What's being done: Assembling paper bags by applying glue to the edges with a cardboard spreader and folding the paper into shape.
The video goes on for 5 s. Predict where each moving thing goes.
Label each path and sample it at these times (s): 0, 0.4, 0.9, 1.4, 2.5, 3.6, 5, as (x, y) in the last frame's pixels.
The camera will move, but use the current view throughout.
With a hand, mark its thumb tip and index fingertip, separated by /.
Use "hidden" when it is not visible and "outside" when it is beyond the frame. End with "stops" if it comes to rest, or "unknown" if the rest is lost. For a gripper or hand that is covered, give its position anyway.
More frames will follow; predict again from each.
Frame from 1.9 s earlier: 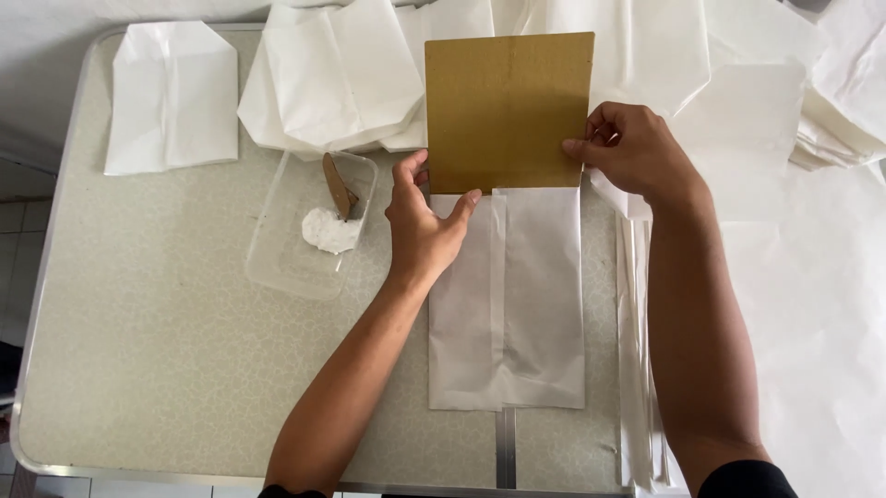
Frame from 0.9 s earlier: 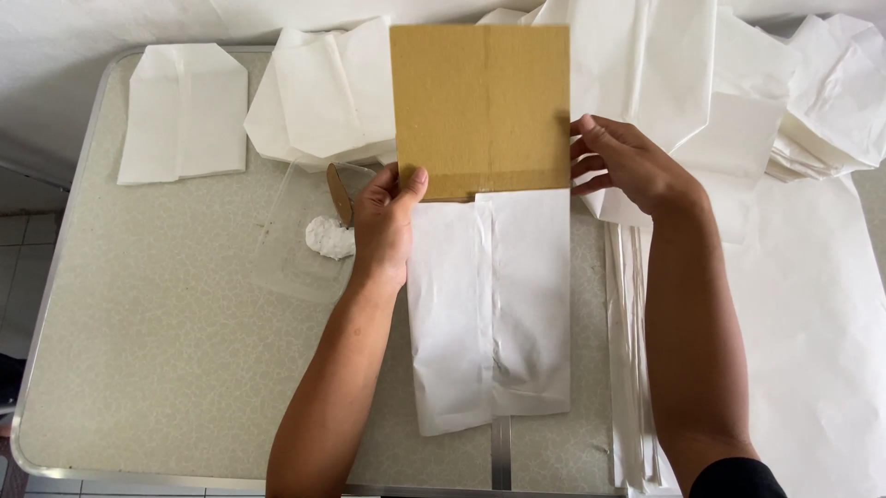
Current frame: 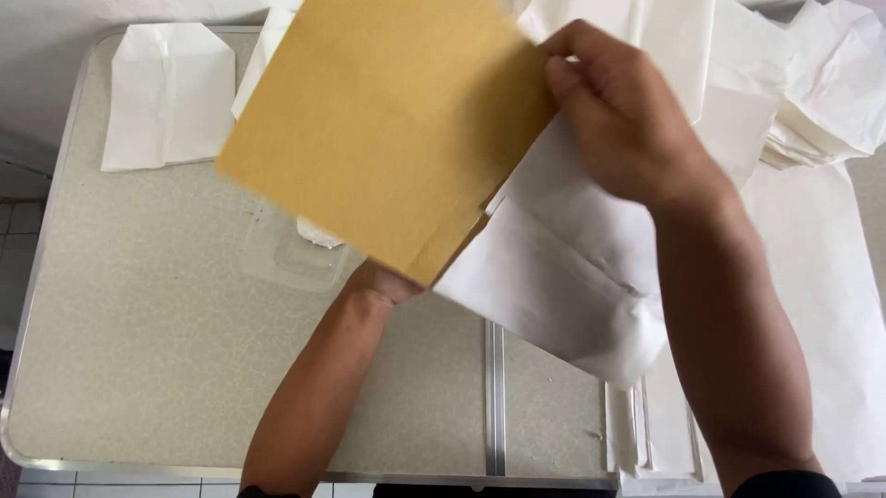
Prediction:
white paper bag sleeve: (568, 256) (631, 179) (506, 220) (513, 222) (519, 230) (526, 239) (502, 270)
golden cardboard template: (388, 125) (420, 357) (516, 415) (504, 409) (496, 418) (496, 424) (494, 436)
left hand: (370, 167)/(448, 168) (412, 182)/(471, 199) (458, 257)/(450, 250) (464, 250)/(462, 238) (467, 254)/(471, 236) (477, 263)/(474, 255) (497, 181)/(493, 184)
right hand: (553, 66)/(543, 85) (389, 241)/(458, 246) (412, 380)/(400, 343) (554, 123)/(567, 107) (538, 164)/(567, 152) (545, 163)/(554, 130) (530, 179)/(528, 173)

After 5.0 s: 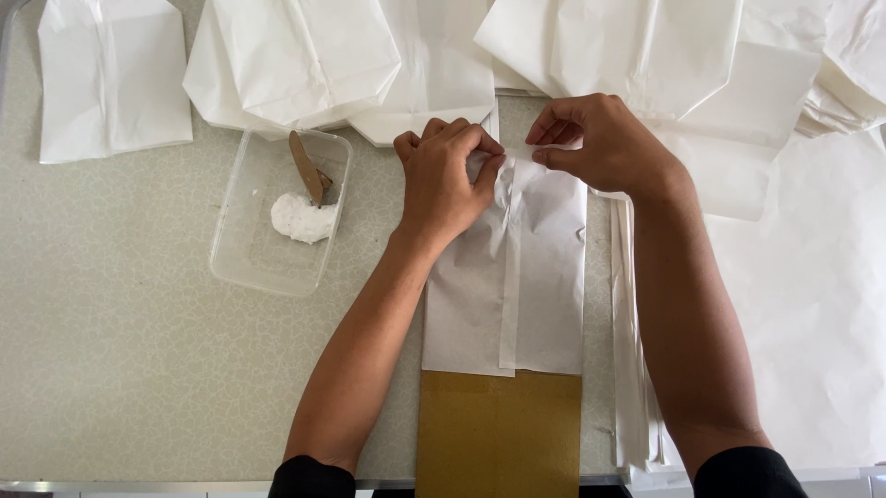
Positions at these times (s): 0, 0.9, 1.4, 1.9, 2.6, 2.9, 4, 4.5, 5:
small brown cardboard glue spreader: (309, 169) (309, 169) (309, 169) (309, 169) (285, 169) (274, 181) (282, 214) (315, 143) (559, 102)
left hand: (498, 160)/(494, 164) (513, 170)/(509, 147) (516, 183)/(509, 142) (505, 178)/(508, 158) (513, 169)/(504, 170) (517, 181)/(484, 185) (518, 175)/(493, 165) (495, 155)/(471, 119) (492, 162)/(499, 158)
right hand: (535, 156)/(534, 150) (524, 169)/(521, 154) (526, 176)/(525, 164) (485, 149)/(487, 114) (306, 163)/(278, 133) (301, 181)/(269, 150) (299, 222)/(290, 225) (334, 139)/(337, 116) (595, 97)/(575, 92)

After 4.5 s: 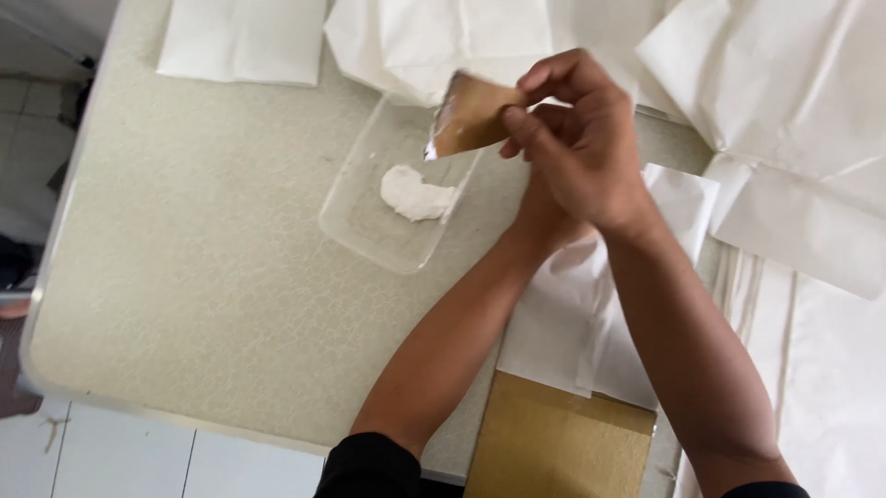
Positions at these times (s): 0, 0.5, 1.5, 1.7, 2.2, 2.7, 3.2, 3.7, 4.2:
white paper bag sleeve: (595, 288) (608, 277) (611, 279) (611, 278) (602, 289) (606, 281) (607, 281) (614, 278) (616, 278)
small brown cardboard glue spreader: (472, 116) (711, 131) (675, 160) (676, 157) (465, 146) (428, 189) stops
left hand: (622, 169)/(608, 128) (626, 176)/(635, 174) (627, 172)/(633, 175) (624, 173)/(632, 174) (620, 174)/(614, 168) (617, 178)/(628, 162) stops
right hand: (510, 117)/(523, 94) (762, 135)/(745, 125) (699, 155)/(716, 149) (699, 152)/(716, 147) (507, 134)/(515, 102) (683, 147)/(658, 123) (688, 189)/(683, 183) (667, 177)/(670, 177) (658, 168)/(667, 174)

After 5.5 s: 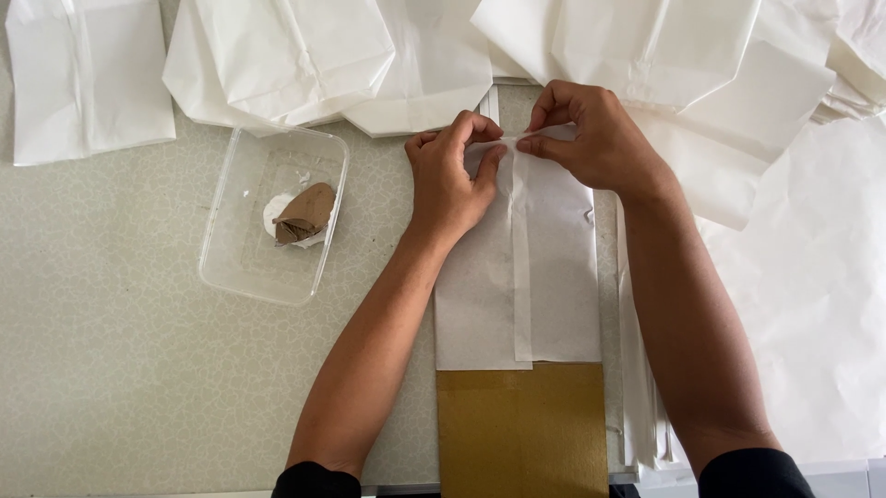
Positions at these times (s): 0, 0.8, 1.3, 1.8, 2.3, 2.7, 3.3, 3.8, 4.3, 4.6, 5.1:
left hand: (500, 149)/(494, 141) (491, 181)/(508, 131) (495, 187)/(502, 123) (497, 187)/(499, 120) (491, 189)/(500, 122) (495, 189)/(503, 123) (498, 190)/(507, 123) (498, 190)/(507, 126) (495, 193)/(506, 124) stops
right hand: (518, 146)/(540, 136) (519, 175)/(514, 128) (513, 188)/(503, 124) (510, 186)/(508, 122) (553, 100)/(568, 72) (523, 179)/(524, 93) (517, 183)/(512, 123) (517, 172)/(509, 126) (507, 188)/(509, 125) (514, 170)/(519, 116) (519, 172)/(523, 141)

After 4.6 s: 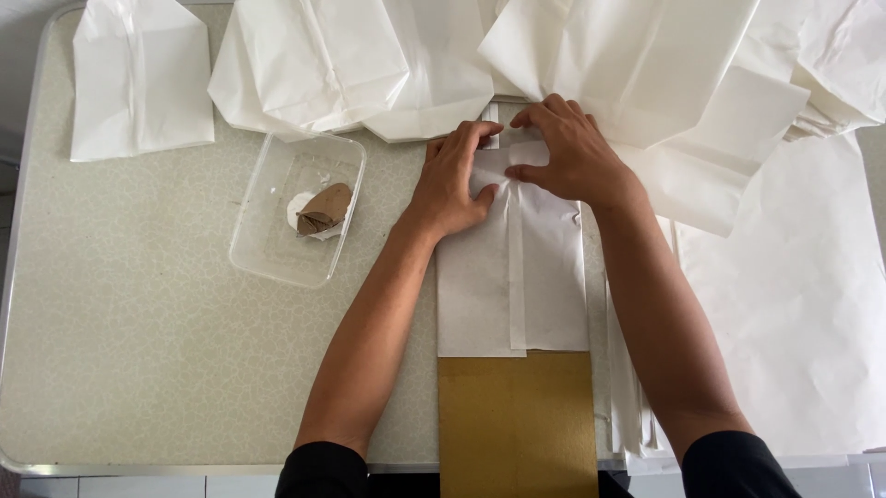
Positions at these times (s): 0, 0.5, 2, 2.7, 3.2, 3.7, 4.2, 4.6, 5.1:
white paper bag sleeve: (512, 249) (512, 251) (508, 247) (506, 239) (505, 220) (507, 220) (507, 217) (506, 218) (502, 237)
left hand: (493, 194)/(501, 133) (494, 192)/(500, 130) (486, 201)/(484, 159) (456, 139)/(449, 122) (513, 253)/(497, 228) (517, 238)/(522, 193) (518, 248)/(510, 193) (512, 247)/(501, 219) (468, 208)/(458, 170)
right hand: (510, 175)/(515, 128) (514, 176)/(518, 150) (519, 187)/(517, 161) (529, 184)/(515, 150) (530, 166)/(529, 138) (525, 165)/(518, 125) (526, 164)/(522, 125) (526, 194)/(514, 155) (530, 183)/(516, 158)

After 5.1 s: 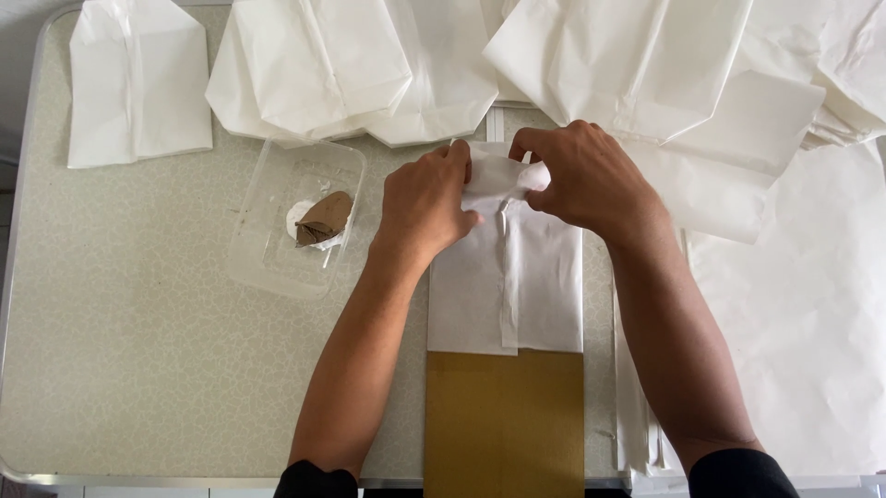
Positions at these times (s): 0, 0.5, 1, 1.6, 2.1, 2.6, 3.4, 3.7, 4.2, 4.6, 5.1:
white paper bag sleeve: (505, 250) (510, 233) stops
left hand: (470, 220)/(461, 181) (472, 187)/(475, 180) (471, 189)/(467, 182) (475, 202)/(510, 148) (486, 204)/(476, 163) (553, 267)/(524, 250) (549, 286)/(547, 273) (549, 283)/(546, 270) (547, 281)/(545, 271) (546, 276)/(543, 268) (544, 292)/(529, 292)
right hand: (535, 195)/(520, 169) (524, 205)/(509, 146) (560, 204)/(560, 170) (541, 211)/(529, 174) (526, 192)/(530, 122) (557, 122)/(559, 106) (479, 124)/(489, 135) (462, 162)/(485, 166) (475, 135)/(495, 160) (463, 166)/(493, 183) (451, 224)/(495, 227)

